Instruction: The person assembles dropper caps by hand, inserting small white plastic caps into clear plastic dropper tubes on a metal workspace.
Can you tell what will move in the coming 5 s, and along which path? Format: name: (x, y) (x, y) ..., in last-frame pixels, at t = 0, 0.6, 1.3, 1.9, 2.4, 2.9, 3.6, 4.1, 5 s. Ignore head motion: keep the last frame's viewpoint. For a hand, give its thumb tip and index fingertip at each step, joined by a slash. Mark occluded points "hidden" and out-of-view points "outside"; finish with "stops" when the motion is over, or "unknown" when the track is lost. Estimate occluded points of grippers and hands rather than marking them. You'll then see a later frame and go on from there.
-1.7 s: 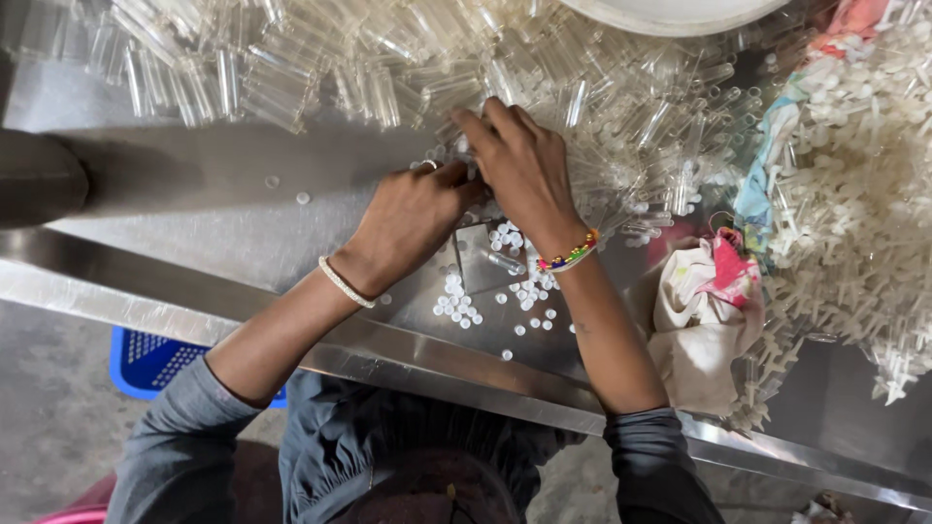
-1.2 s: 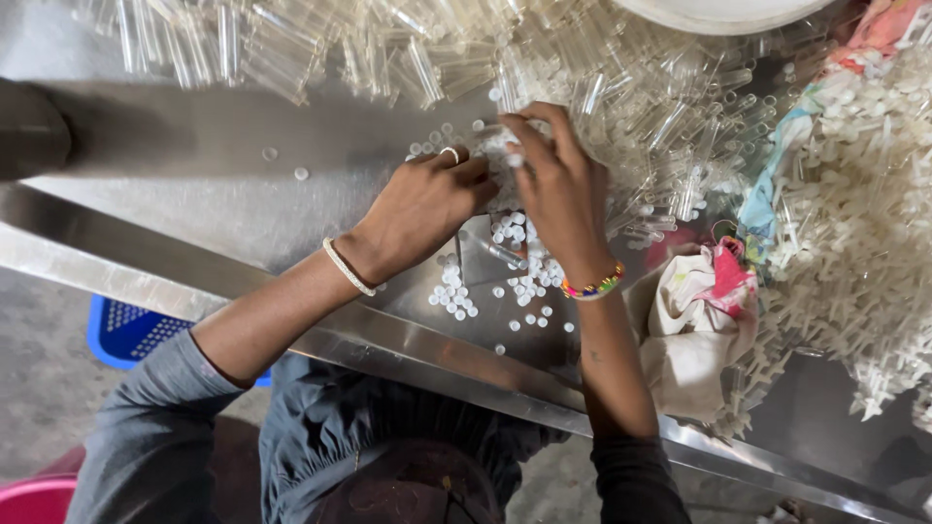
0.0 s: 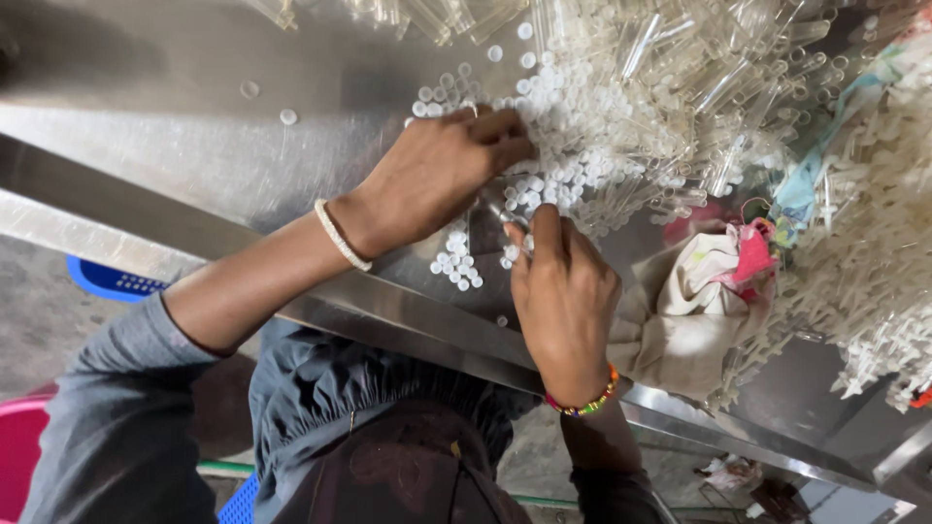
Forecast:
bunch of clear tubes with white caps: (527, 245) (788, 181) (545, 290) (601, 272) (764, 354) (635, 308) (595, 428) (594, 287) (603, 314)
left hand: (500, 181)/(527, 161) (500, 160)/(498, 153) (509, 193)/(507, 180) (505, 190)/(518, 180) (510, 188)/(525, 177) (509, 197)/(516, 185) (514, 199)/(524, 188) (510, 182)/(521, 169) (535, 181)/(541, 172)
right hand: (508, 233)/(533, 233) (759, 152)/(801, 122) (537, 265)/(539, 258) (591, 251)/(622, 227) (707, 322)/outside (600, 280)/(716, 206) (551, 371)/(591, 378) (525, 265)/(670, 143) (576, 297)/(631, 237)

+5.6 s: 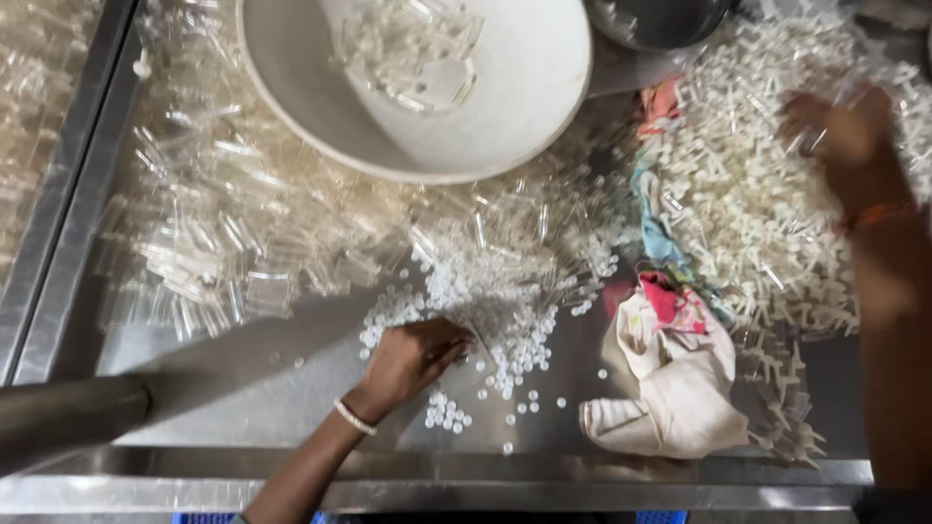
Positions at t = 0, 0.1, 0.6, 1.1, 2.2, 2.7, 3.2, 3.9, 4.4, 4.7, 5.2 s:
bunch of clear tubes with white caps: (810, 140) (728, 224) (527, 330) hidden hidden (505, 382) (478, 372) (494, 366) (506, 361) (481, 371) (490, 320)
left hand: (462, 343)/(466, 334) (461, 347)/(466, 336) (459, 373)/(466, 356) (449, 371)/(466, 359) (460, 371)/(458, 358) (459, 368)/(451, 349) (427, 334)/(430, 320) (457, 352)/(463, 342) (455, 354)/(459, 323) (446, 351)/(454, 322) (439, 338)/(442, 318)
right hand: (723, 165)/(739, 127) (659, 247)/(659, 218) (522, 333)/(517, 305) (510, 307)/(488, 278) (486, 299)/(468, 280) (471, 361)/(480, 350) (461, 370)/(464, 354) (465, 313)/(453, 283) (477, 346)/(488, 334) (452, 355)/(465, 347) (454, 292)/(470, 263)

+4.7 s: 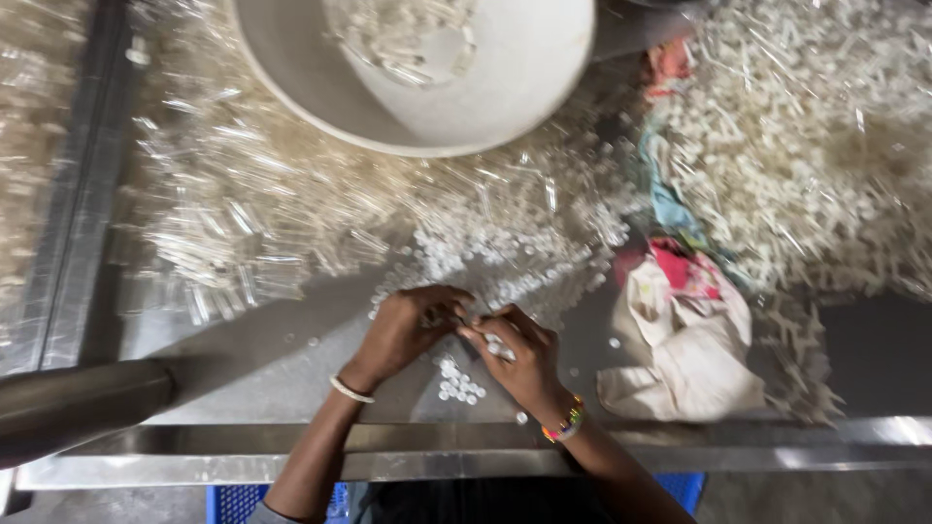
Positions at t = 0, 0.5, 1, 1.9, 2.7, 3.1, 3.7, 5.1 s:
bunch of clear tubes with white caps: (498, 345) (502, 294) hidden hidden hidden hidden hidden hidden
left hand: (462, 326)/(468, 296) (453, 313)/(455, 293) (444, 294)/(447, 270) (454, 275)/(453, 267) (458, 281)/(460, 275) (456, 281)/(455, 272) (454, 274)/(455, 264) (441, 281)/(436, 277)
right hand: (468, 330)/(480, 322) (462, 267)/(475, 236) (518, 252)/(524, 229) (554, 253)/(544, 230) (621, 242)/(615, 238) (625, 258)/(624, 230) (592, 251)/(582, 234) (595, 270)/(595, 268)

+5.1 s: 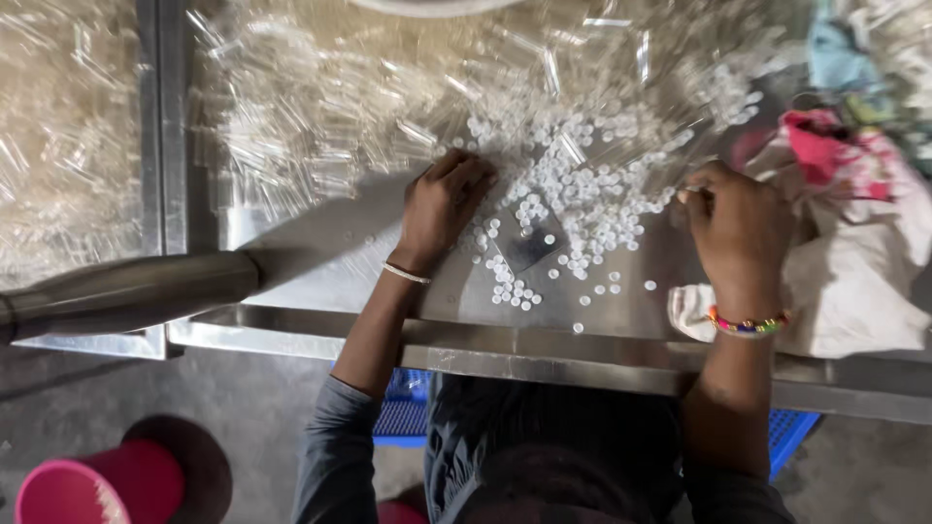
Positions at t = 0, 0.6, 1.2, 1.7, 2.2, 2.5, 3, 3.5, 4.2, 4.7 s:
left hand: (490, 182)/(485, 176) (533, 220)/(539, 206) (536, 236)/(542, 228) (571, 239)/(563, 233) (539, 240)/(540, 222) (540, 244)/(547, 228) (523, 234)/(529, 215) (498, 186)/(501, 170) (525, 234)/(532, 228) (529, 233)/(536, 210)
right hand: (690, 191)/(691, 189) (588, 178)/(581, 141) (609, 176)/(599, 137) (457, 420)/(450, 394) (617, 170)/(602, 151) (596, 195)/(589, 165) (538, 233)/(542, 216) (539, 214)/(547, 208) (570, 198)/(580, 192) (530, 229)/(548, 220)

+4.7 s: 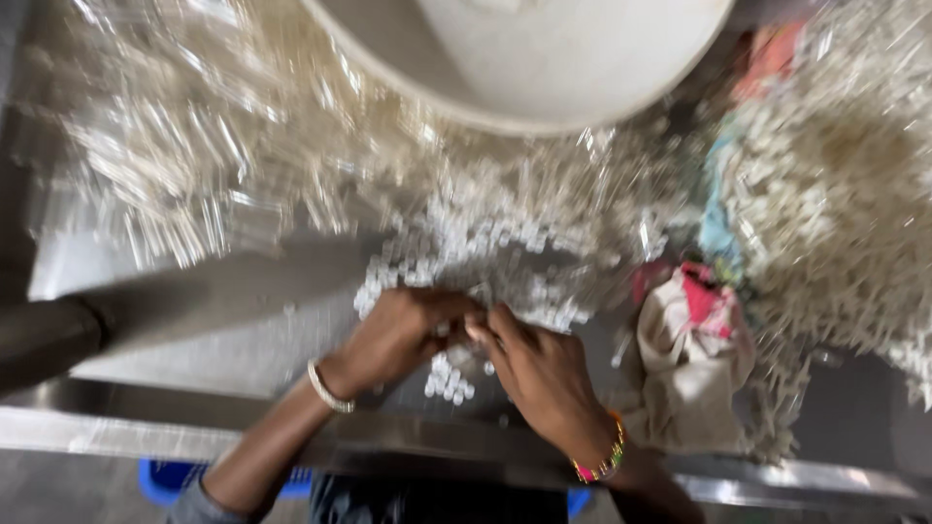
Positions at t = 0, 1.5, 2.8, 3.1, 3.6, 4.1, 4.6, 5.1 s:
bunch of clear tubes with white caps: hidden hidden (515, 352) (511, 327) (506, 286) (558, 359) (464, 370) (522, 277)
left hand: (472, 341)/(480, 317) (446, 313)/(467, 280) (468, 359)/(453, 341) (436, 314)/(459, 286) (443, 307)/(444, 295) (465, 360)/(469, 346) (429, 309)/(448, 282) (451, 312)/(450, 297)
right hand: (475, 337)/(491, 329) (461, 327)/(484, 337) (487, 331)/(510, 339) (456, 331)/(472, 333) (487, 267)/(489, 250) (516, 339)/(523, 337) (450, 342)/(472, 351) (508, 256)/(510, 244)

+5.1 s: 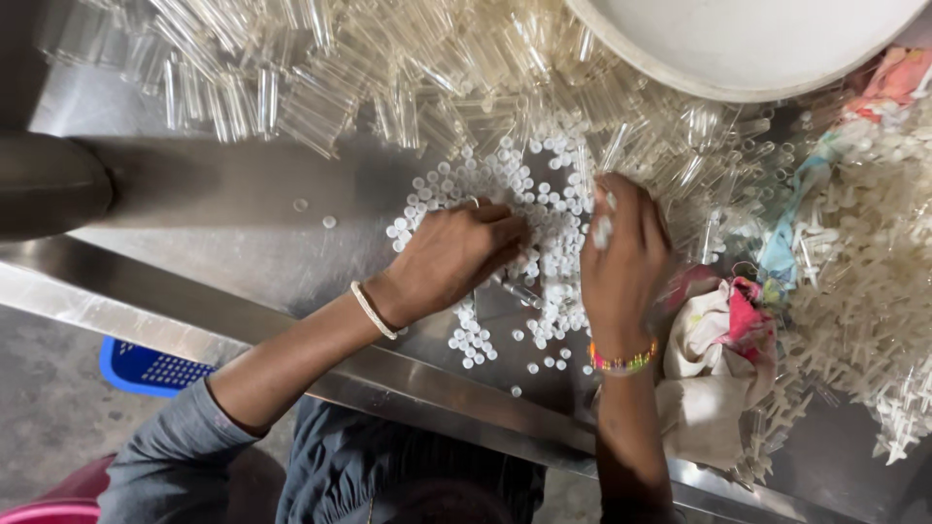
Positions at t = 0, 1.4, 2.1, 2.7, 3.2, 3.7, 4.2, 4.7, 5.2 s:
bunch of clear tubes with white caps: (603, 229) (616, 282) (629, 331) (618, 269) (615, 330) (630, 339) (626, 340) (617, 334) (550, 307)
clear plastic dropper tube: hidden hidden hidden (592, 246) (554, 300) (567, 302) (566, 301) (559, 298) hidden
left hand: (510, 246)/(511, 231) (495, 238)/(492, 225) (512, 288)/(526, 288) (475, 227)/(486, 222) (515, 287)/(531, 272) (527, 295)/(531, 291) (543, 299)/(512, 295) (547, 270)/(524, 271) (518, 267)/(535, 256)
right hand: (592, 202)/(603, 190) (584, 254)/(600, 253) (571, 305)/(598, 290) (589, 247)/(607, 241) (569, 298)/(588, 295) (582, 305)/(607, 303) (584, 305)/(606, 307) (575, 295)/(598, 300) (533, 285)/(555, 283)

